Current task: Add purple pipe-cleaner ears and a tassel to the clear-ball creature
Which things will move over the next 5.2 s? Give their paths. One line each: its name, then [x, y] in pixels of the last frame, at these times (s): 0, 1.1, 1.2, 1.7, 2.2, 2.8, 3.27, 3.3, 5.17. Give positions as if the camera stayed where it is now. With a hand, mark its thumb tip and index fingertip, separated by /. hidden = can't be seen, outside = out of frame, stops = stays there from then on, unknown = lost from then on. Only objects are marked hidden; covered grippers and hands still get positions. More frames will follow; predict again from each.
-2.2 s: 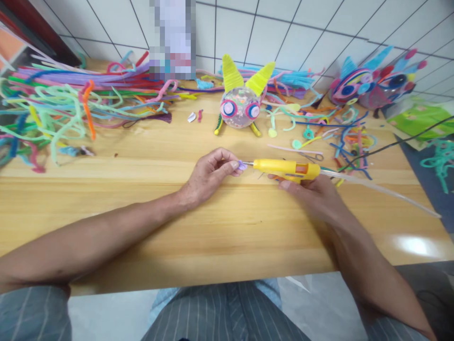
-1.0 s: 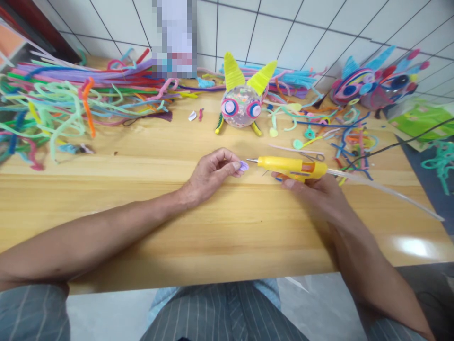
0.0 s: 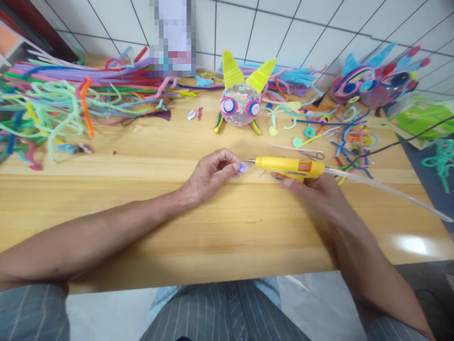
yellow hot glue gun: [291, 167] [292, 166] [290, 167] [291, 167] [286, 169] [435, 151] [314, 159] [304, 159] hidden
small purple pipe-cleaner coil: [243, 168] [242, 166] [242, 166] [243, 167] [243, 170] [244, 168] [238, 162] [239, 162] [229, 147]
left hand: [244, 166]/[238, 169] [243, 163]/[238, 166] [243, 162]/[238, 166] [242, 165]/[238, 167] [243, 167]/[239, 169] [244, 166]/[236, 167] [240, 158]/[233, 161] [240, 158]/[233, 161] [229, 142]/[222, 148]
right hand: [279, 180]/[274, 173] [282, 178]/[277, 174] [281, 179]/[276, 175] [281, 179]/[275, 174] [278, 181]/[273, 176] [407, 164]/[400, 159] [303, 177]/[299, 177] [298, 177]/[293, 176] unknown

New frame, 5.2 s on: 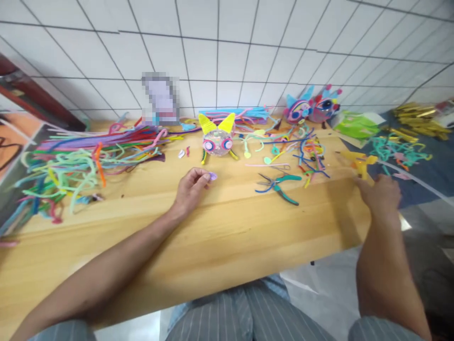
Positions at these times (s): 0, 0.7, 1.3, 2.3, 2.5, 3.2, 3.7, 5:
small purple pipe-cleaner coil: [213, 176] [190, 146] [195, 139] [199, 144] stops
left hand: [212, 174]/[208, 177] [189, 146]/[187, 148] [192, 138]/[193, 140] [197, 144]/[197, 146] [198, 145]/[197, 146] [198, 143]/[198, 145] [199, 144]/[197, 144] [199, 147]/[195, 146]

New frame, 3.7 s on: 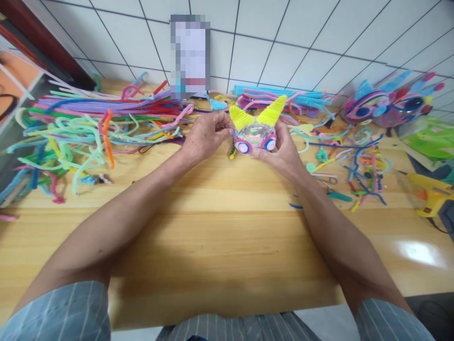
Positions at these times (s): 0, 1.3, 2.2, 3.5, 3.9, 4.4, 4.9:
small purple pipe-cleaner coil: [233, 133] [232, 132] [233, 131] [237, 126] stops
left hand: [232, 133]/[230, 133] [230, 136]/[226, 135] [232, 137]/[229, 133] [229, 191]/[233, 190] [229, 194]/[233, 195] [231, 194]/[232, 192] [233, 196]/[231, 192]
right hand: [249, 150]/[260, 120] [249, 151]/[262, 122] [250, 150]/[263, 123] [255, 145]/[263, 128] [255, 142]/[261, 123] [317, 147]/[326, 127] [351, 170]/[341, 166]

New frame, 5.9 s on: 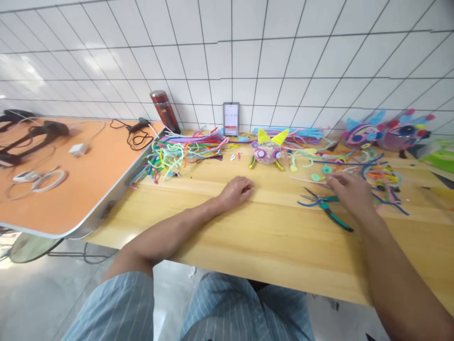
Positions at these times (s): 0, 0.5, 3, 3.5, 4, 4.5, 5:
long purple pipe cleaner: hidden hidden [311, 231] [299, 188] [290, 155] [289, 160] [281, 160]
left hand: [250, 190]/[252, 191] [228, 156]/[230, 157] [275, 186]/[276, 186] [280, 184]/[276, 188] [280, 157]/[280, 162] [269, 162]/[273, 166] [270, 163]/[271, 169]
right hand: [328, 177]/[326, 181] [328, 177]/[325, 180] [331, 177]/[342, 187] unknown

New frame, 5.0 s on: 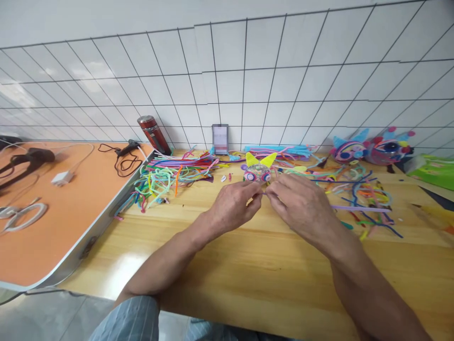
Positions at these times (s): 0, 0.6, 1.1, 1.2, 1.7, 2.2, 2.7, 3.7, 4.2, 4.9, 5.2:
long purple pipe cleaner: [267, 192] [272, 198] [317, 171] [316, 168] [285, 195] [262, 196] [270, 191] [258, 188] [262, 184] [265, 186] [260, 183]
left hand: [256, 195]/[257, 201] [252, 189]/[253, 197] [263, 194]/[254, 200] [265, 195]/[253, 199] [265, 188]/[256, 195] [256, 196]/[252, 201] [258, 187]/[252, 191] [257, 191]/[253, 198] [260, 178]/[252, 187] [260, 183]/[253, 189] [260, 179]/[252, 186]
right hand: [272, 189]/[270, 198] [268, 186]/[264, 196] [266, 187]/[265, 194] [265, 188]/[264, 194] [268, 186]/[269, 194] [264, 189]/[264, 195] [266, 184]/[264, 193] [262, 187]/[261, 192] [261, 184]/[259, 188] [263, 185]/[261, 191] [259, 184]/[259, 192]

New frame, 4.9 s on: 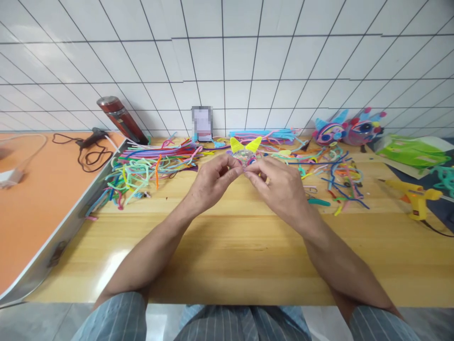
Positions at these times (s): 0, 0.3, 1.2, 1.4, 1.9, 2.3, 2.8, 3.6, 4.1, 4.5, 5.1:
long purple pipe cleaner: [250, 171] [244, 169] [272, 218] [269, 211] [248, 176] [270, 211] [249, 174] [275, 213] [280, 217] [263, 210] [254, 204]

